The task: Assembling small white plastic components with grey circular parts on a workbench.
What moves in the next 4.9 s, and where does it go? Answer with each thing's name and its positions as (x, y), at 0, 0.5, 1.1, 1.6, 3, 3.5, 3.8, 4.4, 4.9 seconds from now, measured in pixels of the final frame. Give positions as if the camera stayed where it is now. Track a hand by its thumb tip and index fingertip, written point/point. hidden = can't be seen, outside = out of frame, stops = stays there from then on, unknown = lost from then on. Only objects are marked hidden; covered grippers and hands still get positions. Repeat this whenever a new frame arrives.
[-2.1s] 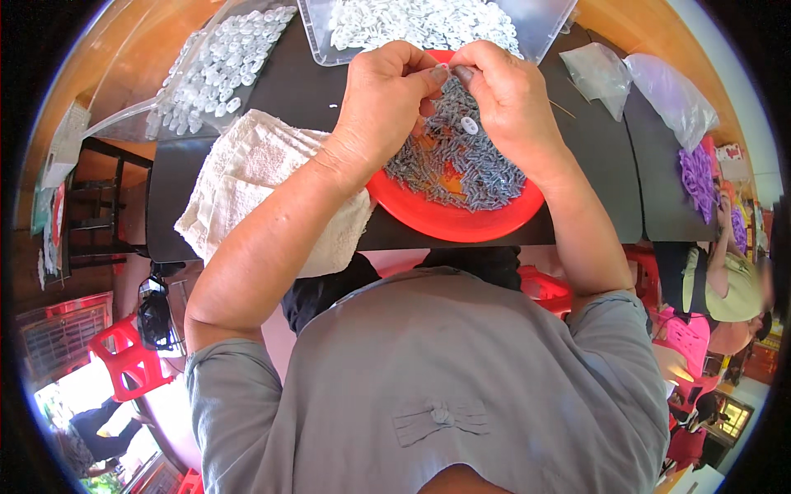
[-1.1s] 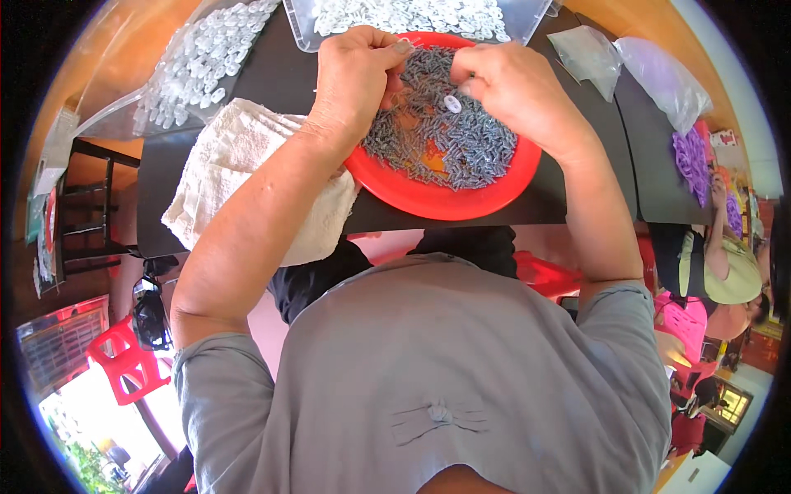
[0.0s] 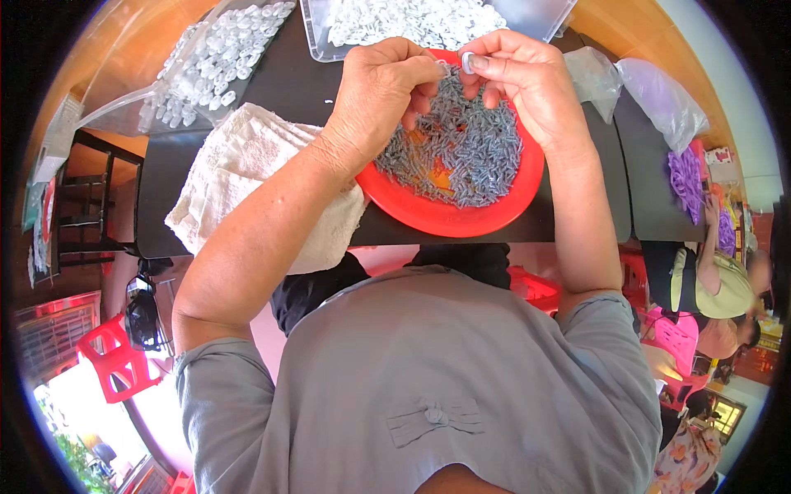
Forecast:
white plastic ring: (441, 64) (445, 66) (446, 67) (455, 60) (457, 75) (459, 86) (453, 81) hidden hidden
small white oval plastic insert: (467, 62) (464, 60) (453, 67) (460, 63) (460, 74) (462, 85) (457, 80) hidden hidden
left hand: (435, 67)/(433, 81) (444, 68)/(439, 78) (438, 70)/(437, 80) (449, 63)/(444, 73) (464, 95)/(460, 67) (474, 105)/(469, 81) (467, 96)/(462, 72) outside (339, 52)/(337, 44)
right hand: (476, 61)/(463, 57) (472, 63)/(462, 56) (463, 66)/(454, 62) (470, 59)/(458, 62) (470, 66)/(459, 84) (477, 79)/(464, 93) (480, 75)/(466, 91) (485, 136)/(484, 114) (469, 109)/(471, 101)

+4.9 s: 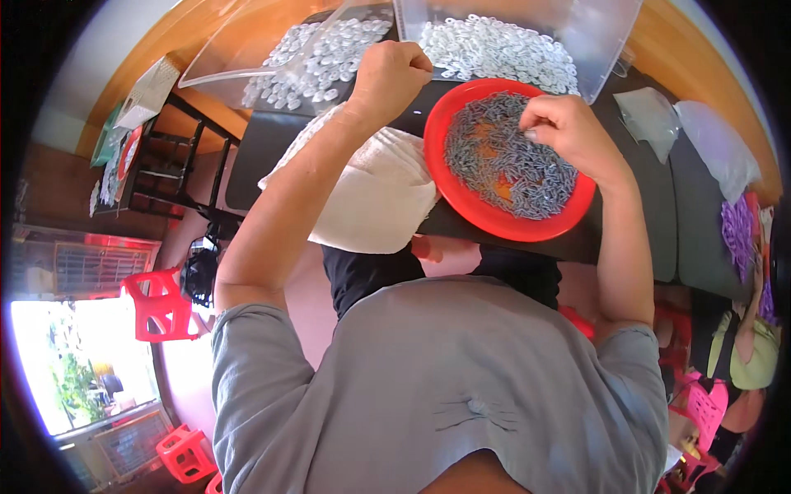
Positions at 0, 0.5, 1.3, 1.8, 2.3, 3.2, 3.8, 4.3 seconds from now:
white plastic ring: hidden hidden (530, 84) (520, 87) (519, 88) (516, 85) (514, 86) (508, 84)
left hand: (427, 72)/(426, 65) (460, 74)/(456, 66) (517, 79)/(525, 90) (516, 86)/(523, 96) (511, 85)/(516, 92) (514, 85)/(513, 89) (512, 87)/(511, 89) (504, 85)/(502, 88)
right hand: (533, 134)/(535, 128) (529, 119)/(533, 120) (542, 80)/(535, 77) (528, 86)/(521, 83) (531, 86)/(524, 80) (529, 87)/(523, 84) (528, 89)/(524, 89) (520, 91)/(516, 91)

